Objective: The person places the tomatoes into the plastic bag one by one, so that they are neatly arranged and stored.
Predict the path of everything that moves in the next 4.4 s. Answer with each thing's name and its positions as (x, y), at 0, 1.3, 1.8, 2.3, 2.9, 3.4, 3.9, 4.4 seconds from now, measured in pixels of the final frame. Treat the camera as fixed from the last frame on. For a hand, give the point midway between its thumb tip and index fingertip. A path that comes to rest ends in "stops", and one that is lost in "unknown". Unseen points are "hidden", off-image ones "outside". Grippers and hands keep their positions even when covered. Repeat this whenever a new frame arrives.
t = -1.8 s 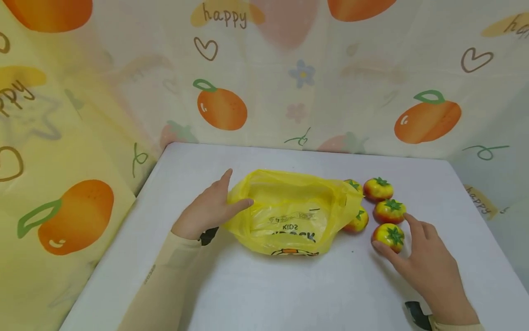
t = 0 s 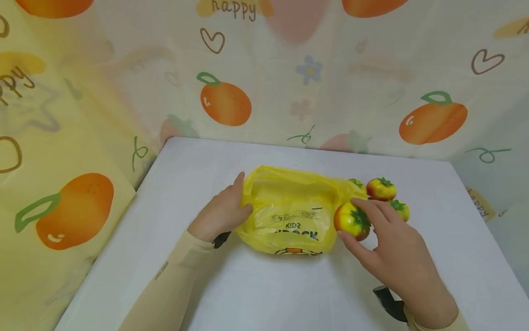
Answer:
yellow-red tomato: (352, 222) (268, 192) (264, 195) (264, 197) (264, 197) (268, 197) (274, 198) (274, 198)
right hand: (339, 218) (259, 190) (256, 191) (257, 196) (257, 196) (260, 193) (300, 193) (361, 197)

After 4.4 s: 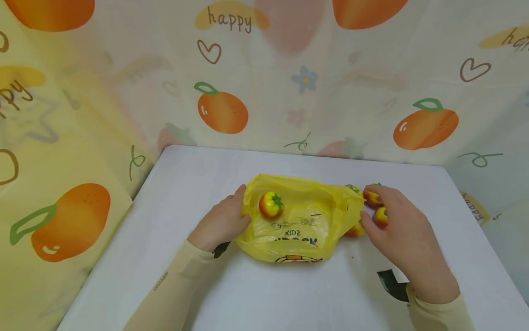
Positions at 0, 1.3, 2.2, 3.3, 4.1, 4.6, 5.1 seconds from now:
yellow-red tomato: (355, 227) (356, 225) (357, 225) (381, 188) (302, 189) (296, 196) (293, 201)
right hand: (357, 203) (344, 219) (344, 221) (370, 183) (293, 185) (287, 193) (285, 196)

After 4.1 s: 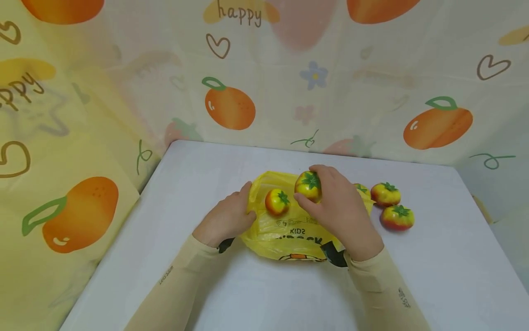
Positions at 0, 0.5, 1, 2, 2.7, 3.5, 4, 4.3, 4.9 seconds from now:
yellow-red tomato: (309, 188) (303, 194) (300, 199) (302, 201) (303, 202) (299, 203) (299, 203) (300, 204) (305, 207)
right hand: (300, 183) (294, 191) (291, 194) (294, 198) (294, 199) (291, 199) (291, 199) (290, 201) (343, 193)

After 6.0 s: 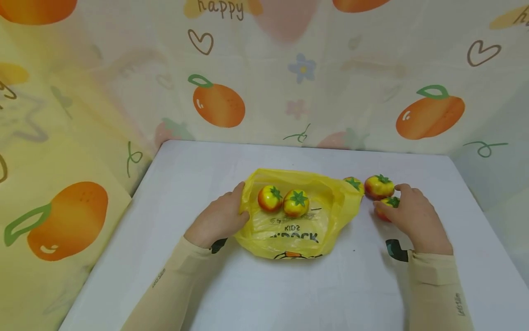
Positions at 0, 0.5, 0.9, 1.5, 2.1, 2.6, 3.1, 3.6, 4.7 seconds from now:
yellow-red tomato: (388, 209) (388, 208) (389, 208) (390, 206) (389, 197) (384, 191) (348, 184) (305, 192) (315, 199)
right hand: (381, 198) (382, 202) (382, 208) (382, 208) (377, 195) (370, 185) (334, 178) (293, 186) (305, 195)

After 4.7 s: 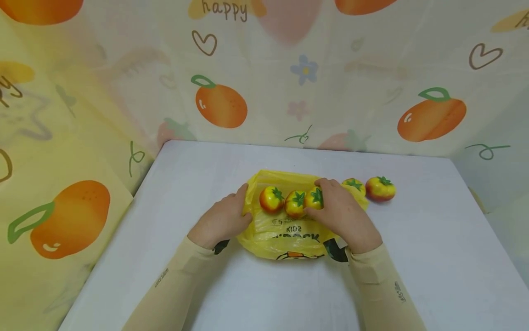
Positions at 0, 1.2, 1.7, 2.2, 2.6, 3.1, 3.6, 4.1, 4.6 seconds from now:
right hand: (307, 196) (310, 199) (311, 200) (311, 201) (310, 200) (309, 194) (361, 172) (355, 180) (348, 187)

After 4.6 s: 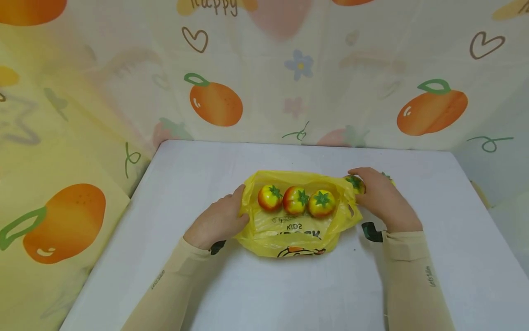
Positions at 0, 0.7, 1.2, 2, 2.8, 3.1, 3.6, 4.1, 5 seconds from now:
yellow-red tomato: (355, 185) (353, 184) (355, 181) (372, 168) (313, 186) (297, 195) (280, 207) (273, 216) (268, 224)
right hand: (346, 184) (343, 184) (347, 182) (360, 162) (302, 184) (286, 194) (269, 206) (261, 215) (257, 224)

